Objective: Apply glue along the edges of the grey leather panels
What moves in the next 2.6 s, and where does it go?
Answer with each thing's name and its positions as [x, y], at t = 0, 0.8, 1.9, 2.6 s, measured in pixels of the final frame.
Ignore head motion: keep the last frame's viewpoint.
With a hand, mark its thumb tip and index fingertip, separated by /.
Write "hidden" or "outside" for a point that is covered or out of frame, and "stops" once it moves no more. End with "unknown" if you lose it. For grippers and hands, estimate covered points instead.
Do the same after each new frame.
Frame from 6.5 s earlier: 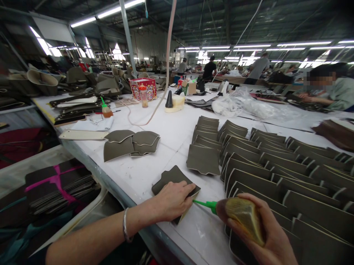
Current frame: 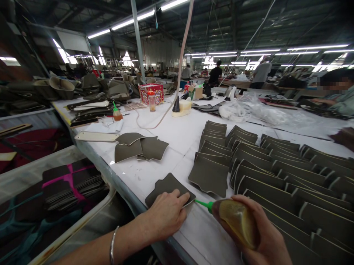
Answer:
amber glue bottle with green nozzle: [235, 219] [233, 227] [231, 236] [233, 225]
right hand: [231, 220]/[233, 200] [228, 222]/[232, 204] [225, 236]/[228, 215] [226, 222]/[233, 203]

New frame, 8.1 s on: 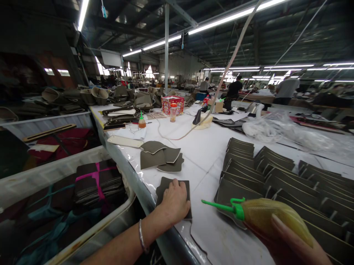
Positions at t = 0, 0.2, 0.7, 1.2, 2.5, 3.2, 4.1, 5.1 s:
amber glue bottle with green nozzle: [271, 219] [260, 211] [272, 220] [239, 203] [209, 189] [208, 193] [205, 203] [208, 192]
grey leather panel: [173, 196] [173, 195] [168, 194] [165, 190] stops
left hand: [187, 203]/[183, 191] [190, 202]/[183, 185] [182, 204]/[183, 193] [174, 193]/[179, 192] stops
right hand: [271, 219]/[265, 205] [258, 209]/[253, 195] [270, 217]/[263, 203] [238, 201]/[241, 188] [203, 190]/[210, 179] [202, 193]/[209, 182] [198, 203]/[206, 191] [201, 193]/[210, 181]

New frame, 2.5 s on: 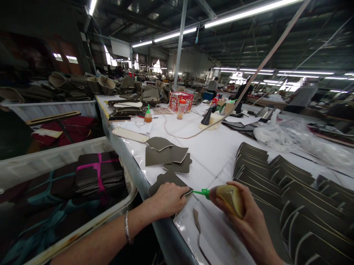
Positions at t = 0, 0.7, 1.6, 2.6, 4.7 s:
amber glue bottle with green nozzle: [227, 199] [225, 203] [222, 215] [224, 203] hidden
grey leather panel: [170, 190] [170, 190] [170, 191] [170, 191] [264, 230]
left hand: [183, 197]/[191, 192] [182, 196]/[190, 190] [182, 195]/[189, 189] [183, 195]/[189, 191] [265, 242]/outside
right hand: [220, 200]/[227, 187] [218, 203]/[225, 190] [216, 215]/[221, 200] [217, 202]/[227, 189] unknown

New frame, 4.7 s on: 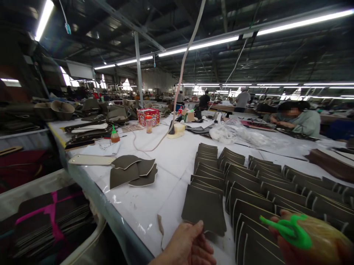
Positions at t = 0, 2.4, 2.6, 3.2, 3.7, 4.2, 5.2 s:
amber glue bottle with green nozzle: hidden [230, 220] [228, 221] [224, 210] [203, 182] [190, 168] [188, 167]
grey leather panel: [145, 167] [145, 167] [145, 167] [151, 191] [156, 184] [162, 178] [162, 179]
grey leather panel: [144, 178] hidden hidden [150, 206] [149, 202] stops

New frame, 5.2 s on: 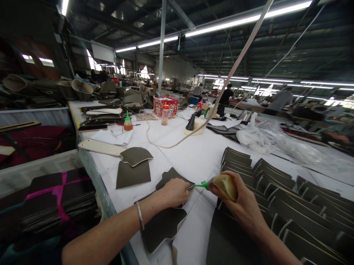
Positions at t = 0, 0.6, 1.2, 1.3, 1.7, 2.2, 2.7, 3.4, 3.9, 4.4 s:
amber glue bottle with green nozzle: [222, 186] [222, 188] [221, 190] [221, 188] [219, 194] [220, 195] [221, 191] [222, 190] [223, 188] [223, 186]
right hand: [213, 186]/[220, 177] [216, 189]/[222, 179] [213, 189]/[218, 179] [213, 190]/[219, 180] [211, 194]/[215, 183] [214, 197]/[217, 185] [214, 196]/[219, 180] [215, 192]/[220, 179] [216, 190]/[221, 177] [216, 185]/[222, 175]

